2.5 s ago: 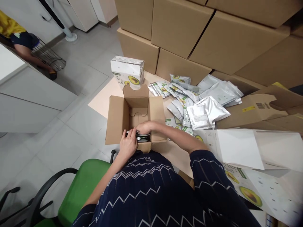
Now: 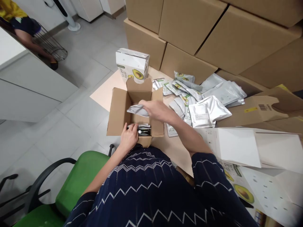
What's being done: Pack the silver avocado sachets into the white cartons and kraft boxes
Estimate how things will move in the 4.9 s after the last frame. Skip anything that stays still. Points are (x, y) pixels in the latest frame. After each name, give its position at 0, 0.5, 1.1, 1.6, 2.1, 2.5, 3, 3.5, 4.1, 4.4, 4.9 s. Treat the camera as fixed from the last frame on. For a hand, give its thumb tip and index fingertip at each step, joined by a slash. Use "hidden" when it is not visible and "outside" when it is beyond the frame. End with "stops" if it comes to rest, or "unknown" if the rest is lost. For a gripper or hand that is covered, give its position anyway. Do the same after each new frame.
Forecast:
silver avocado sachet: (138, 110) (138, 123) (141, 122) (141, 122) (141, 122) (141, 122) hidden hidden hidden hidden hidden
silver avocado sachet: (172, 130) (172, 130) (172, 130) (173, 125) (179, 113) (155, 96) (138, 118) (138, 119) (143, 120) stops
silver avocado sachet: hidden hidden hidden hidden hidden hidden (163, 84) (163, 84) (163, 84) (163, 85) (169, 86)
left hand: (137, 130)/(138, 124) (138, 131)/(139, 124) (137, 129)/(138, 124) (138, 129)/(138, 125) (138, 129)/(138, 125) (138, 129)/(138, 126) (138, 130)/(138, 125) (137, 129)/(138, 120) (135, 122)/(137, 114) (136, 122)/(139, 116) (136, 122)/(139, 117)
right hand: (144, 108)/(141, 108) (137, 121)/(137, 121) (144, 110)/(139, 108) (173, 134)/(172, 129) (183, 118)/(181, 117) (168, 96)/(163, 94) (136, 116)/(135, 117) (135, 117)/(134, 118) (146, 96)/(144, 99) (168, 95)/(168, 93) (174, 86)/(173, 86)

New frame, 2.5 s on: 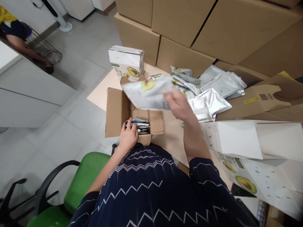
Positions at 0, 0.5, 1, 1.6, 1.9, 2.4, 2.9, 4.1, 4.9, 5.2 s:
silver avocado sachet: (149, 93) (136, 117) (136, 118) (142, 119) (142, 119) (142, 119) (142, 119) hidden hidden hidden
silver avocado sachet: hidden (158, 81) (158, 81) (158, 81) (160, 82) (166, 81) (154, 73) (141, 117) stops
left hand: (137, 129)/(136, 125) (137, 129)/(136, 125) (136, 128)/(136, 119) (133, 121)/(135, 114) (134, 122)/(137, 115) (135, 122)/(137, 116) (135, 122)/(137, 116) (134, 119)/(133, 110) (134, 121)/(135, 113) (134, 120)/(135, 113)
right hand: (163, 93)/(158, 91) (134, 115)/(133, 116) (133, 116)/(132, 117) (142, 94)/(140, 97) (165, 91)/(166, 89) (171, 82)/(170, 82) (175, 61)/(170, 58) (137, 116)/(135, 117) (161, 91)/(160, 90) (162, 91)/(162, 91)

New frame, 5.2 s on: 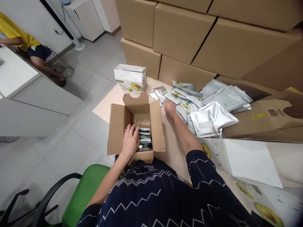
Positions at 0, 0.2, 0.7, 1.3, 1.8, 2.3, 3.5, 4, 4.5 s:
silver avocado sachet: (161, 94) (161, 93) (161, 97) (183, 107) (136, 117) (142, 127) stops
silver avocado sachet: (154, 95) (154, 95) (154, 95) (154, 95) (154, 95) (154, 95) (157, 94) (170, 108) (168, 123)
right hand: (165, 104)/(165, 103) (161, 104)/(163, 101) (169, 100)/(166, 100) (190, 112)/(189, 108) (137, 114)/(135, 114) (135, 127)/(136, 127) (162, 107)/(160, 108) (179, 105)/(178, 106) (170, 124)/(170, 126)

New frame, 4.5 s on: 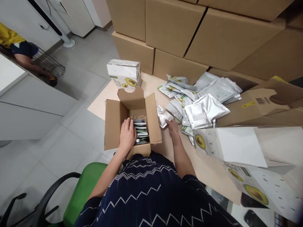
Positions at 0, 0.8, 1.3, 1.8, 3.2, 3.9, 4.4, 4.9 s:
silver avocado sachet: (164, 117) (131, 114) (139, 123) (140, 123) (140, 123) hidden hidden hidden
silver avocado sachet: (166, 91) (166, 91) (166, 91) (166, 91) (141, 94) (133, 117) (136, 118) (136, 118)
right hand: (166, 118)/(166, 120) (131, 110)/(129, 111) (129, 119)/(129, 122) (143, 100)/(141, 100) (152, 93)/(150, 89) (134, 120)/(134, 119) (133, 113)/(130, 114) (168, 101)/(168, 99)

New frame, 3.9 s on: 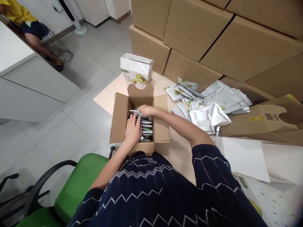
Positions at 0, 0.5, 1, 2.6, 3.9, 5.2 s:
silver avocado sachet: (173, 93) (173, 93) (173, 92) hidden (139, 112) (143, 114)
right hand: (140, 116)/(140, 115) (141, 110)/(137, 110) (174, 103)/(175, 101) unknown

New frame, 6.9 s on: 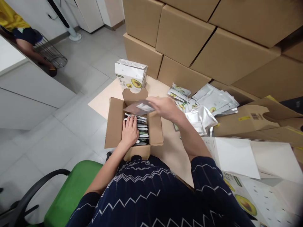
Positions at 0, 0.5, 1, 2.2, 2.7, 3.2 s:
silver avocado sachet: (140, 107) (136, 114) (140, 119) stops
silver avocado sachet: (181, 90) (181, 90) (181, 90) (183, 87) (167, 125) (178, 107)
right hand: (150, 104)/(147, 104) (134, 111)/(134, 112) (132, 117)/(133, 117) (193, 88)/(189, 90) (171, 121)/(168, 124) (189, 111)/(183, 107)

